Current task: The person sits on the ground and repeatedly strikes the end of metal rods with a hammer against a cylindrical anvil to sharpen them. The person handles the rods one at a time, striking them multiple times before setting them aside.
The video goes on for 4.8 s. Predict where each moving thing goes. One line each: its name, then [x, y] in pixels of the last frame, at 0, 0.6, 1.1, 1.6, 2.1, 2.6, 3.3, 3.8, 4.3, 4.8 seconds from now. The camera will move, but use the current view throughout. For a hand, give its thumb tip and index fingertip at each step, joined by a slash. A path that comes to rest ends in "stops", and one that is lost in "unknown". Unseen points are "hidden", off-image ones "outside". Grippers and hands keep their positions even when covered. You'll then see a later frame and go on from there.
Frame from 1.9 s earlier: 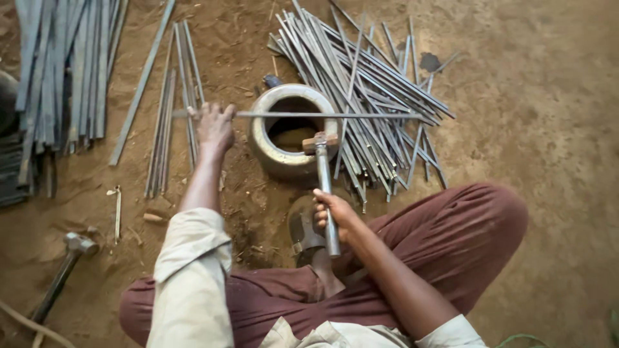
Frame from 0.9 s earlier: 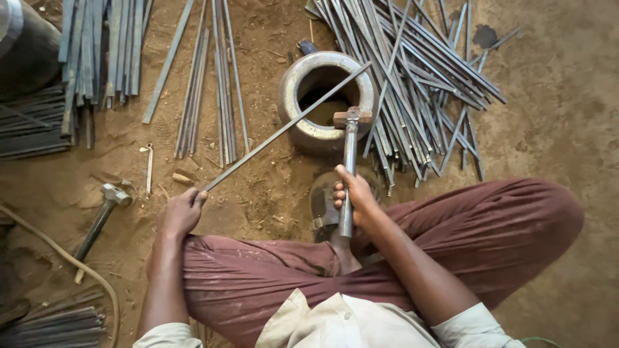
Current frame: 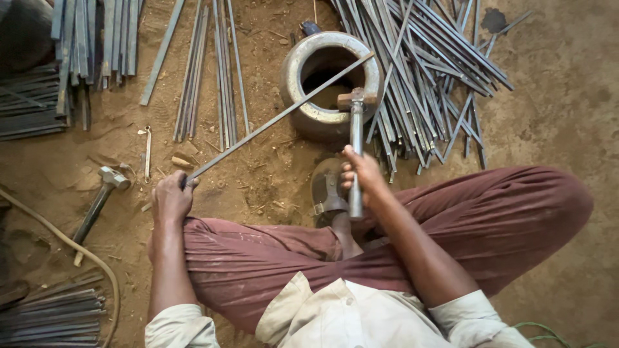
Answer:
hammer with steel pipe handle: [356, 138] [447, 43] [394, 101] [386, 110] [393, 105] [395, 99] [390, 92] [365, 108] [357, 101] [362, 98]
thin square metal rod: [259, 131] [261, 122] [263, 132] [325, 112] [377, 132] [382, 136] [360, 72] [355, 70] [335, 76] [329, 85]
left hand: [197, 179]/[186, 184] [195, 172]/[188, 181] [201, 171]/[193, 179] [273, 178]/[274, 174] [381, 197]/[389, 183] [391, 169]/[403, 169] [304, 137]/[302, 139] [305, 130]/[301, 136] [283, 147]/[278, 153] [268, 155]/[265, 159]
right hand: [347, 147]/[344, 153] [415, 65]/[421, 61] [384, 130]/[392, 126] [376, 138]/[383, 137] [381, 136]/[382, 138] [382, 139]/[385, 137] [377, 123]/[384, 121] [362, 137]/[369, 136] [359, 132]/[366, 131] [366, 132]/[373, 127]

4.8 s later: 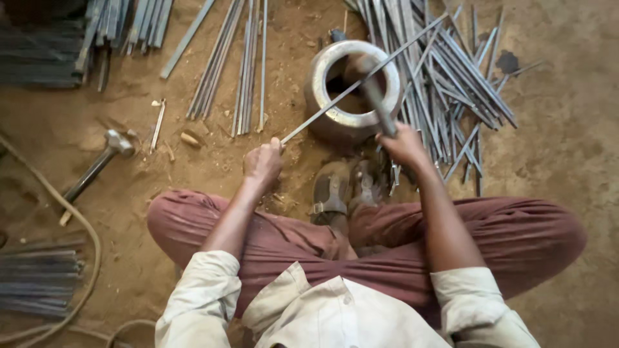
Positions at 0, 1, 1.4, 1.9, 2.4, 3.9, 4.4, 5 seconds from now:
hammer with steel pipe handle: [378, 106] [451, 78] [392, 81] [404, 108] [399, 110] [398, 117] [397, 111] [400, 105]
thin square metal rod: [348, 91] [313, 109] [309, 107] [347, 112] [380, 111] [356, 128] [336, 115] [296, 119]
left hand: [280, 146]/[276, 150] [238, 167]/[235, 169] [248, 167]/[242, 169] [323, 184]/[324, 188] [391, 155]/[395, 164] [343, 181]/[352, 181] [322, 153]/[310, 145] [245, 148]/[248, 150]
right hand: [377, 137]/[384, 135] [404, 101]/[408, 106] [383, 121]/[390, 117] [389, 135]/[397, 134] [384, 141]/[391, 138] [383, 141]/[389, 137] [381, 139]/[385, 138] [382, 133]/[386, 134]

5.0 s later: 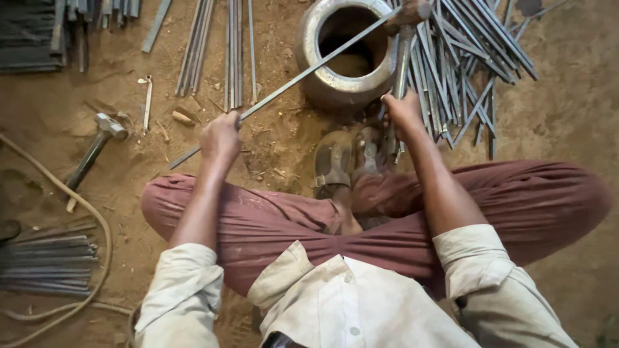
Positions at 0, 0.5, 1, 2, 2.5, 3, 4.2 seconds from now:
hammer with steel pipe handle: [402, 63] [459, 34] [385, 47] [406, 62] [406, 67] [401, 66] [491, 22]
thin square metal rod: [288, 86] [261, 92] [260, 87] [378, 72] [385, 68] [367, 69] [382, 60]
left hand: [236, 122]/[239, 123] [207, 123]/[206, 127] [209, 116]/[205, 124] [373, 91]/[381, 90] [383, 68]/[399, 80] [354, 96]/[361, 101] [312, 93]/[289, 72]
right hand: [383, 97]/[388, 97] [458, 37]/[442, 43] [402, 62]/[397, 67] [399, 80]/[391, 94] [400, 79]/[386, 88] [395, 77]/[391, 95] [491, 31]/[463, 48]

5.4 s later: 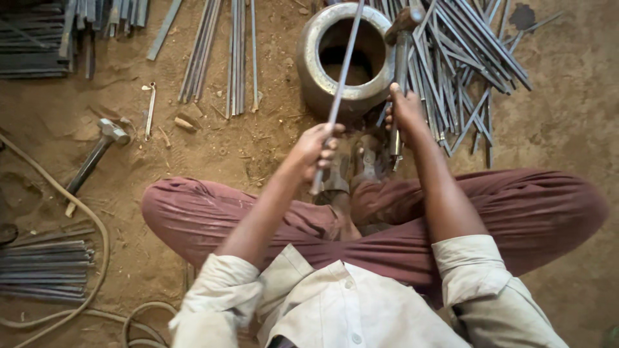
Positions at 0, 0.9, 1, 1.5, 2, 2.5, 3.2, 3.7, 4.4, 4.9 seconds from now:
hammer with steel pipe handle: [400, 70] [402, 71] [400, 72] [400, 71] [437, 41] [400, 60] [398, 74] [397, 71] [419, 41] [397, 42]
thin square metal rod: [343, 77] [274, 75] [267, 82] [266, 92] [262, 96] [275, 99] [347, 93] [334, 83] [291, 83] [292, 81]
left hand: [329, 125]/[340, 129] [210, 125]/[209, 121] [200, 133]/[198, 130] [195, 148]/[195, 151] [189, 142]/[186, 144] [191, 141]/[187, 142] [341, 142]/[344, 140] [317, 133]/[317, 134] [222, 131]/[220, 131] [238, 124]/[236, 125]
right hand: [394, 84]/[389, 98] [394, 83]/[388, 97] [395, 82]/[388, 96] [396, 79]/[388, 94] [422, 48]/[419, 44] [394, 73]/[396, 87] [393, 90]/[391, 106] [392, 88]/[388, 102] [400, 55]/[400, 62] [390, 64]/[386, 76]

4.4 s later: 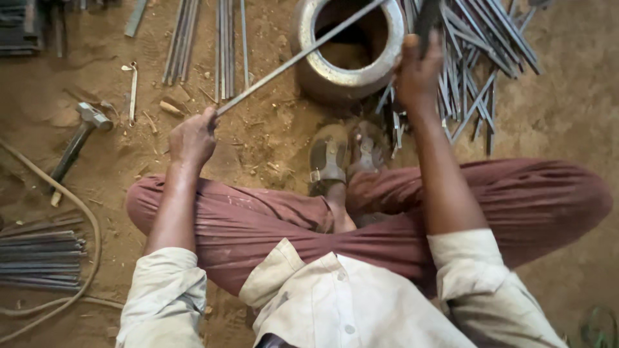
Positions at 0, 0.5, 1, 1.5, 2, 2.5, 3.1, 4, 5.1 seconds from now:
hammer with steel pipe handle: [426, 24] [402, 25] [407, 36] [403, 57] [402, 60] [462, 15] [436, 31] [418, 53] [420, 37]
thin square metal rod: [285, 67] [287, 65] [313, 58] [366, 83] [304, 72] [285, 69] [297, 71] [384, 85] [341, 63]
left hand: [212, 120]/[211, 119] [230, 111]/[227, 112] [275, 120]/[276, 120] [370, 128]/[378, 126] [263, 131]/[266, 128] [215, 134]/[216, 131] [233, 134]/[235, 129] [385, 140]/[389, 131] [313, 119]/[314, 98]
right hand: [404, 40]/[403, 46] [393, 49]/[389, 61] [405, 58]/[400, 77] [403, 75]/[396, 94] [402, 71]/[394, 90] [456, 16]/[437, 21] [421, 47]/[416, 63] [414, 68]/[408, 88] [397, 68]/[405, 75]

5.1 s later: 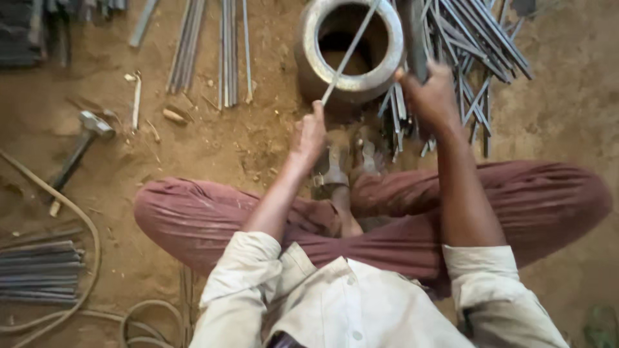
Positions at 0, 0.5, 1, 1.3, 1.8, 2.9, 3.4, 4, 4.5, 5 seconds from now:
hammer with steel pipe handle: [418, 43] [394, 38] [418, 54] [418, 60] [523, 22] [521, 16] [400, 54] [376, 63] [384, 62] [383, 66]
thin square metal rod: [340, 70] [322, 81] [340, 83] [346, 81] [415, 52] hidden hidden hidden hidden hidden
thin square metal rod: [246, 31] [246, 31] [246, 31] [246, 31] [246, 31] [246, 31] [246, 31] [237, 3] outside outside
left hand: [314, 126]/[314, 104] [272, 150]/[277, 130] [307, 148]/[310, 154] [315, 145]/[320, 152] [429, 101]/[421, 94] [342, 132]/[335, 116] [234, 109]/[225, 108] [241, 87]/[239, 93] [276, 5]/[276, 15] [336, 88]/[338, 86]
right hand: [395, 75]/[404, 82] [385, 68]/[390, 70] [398, 82]/[403, 88] [401, 79]/[404, 85] [499, 27]/[497, 40] [495, 25]/[495, 29] [386, 89]/[389, 89] [368, 96]/[372, 92] [375, 96]/[377, 94] [372, 98]/[374, 98]

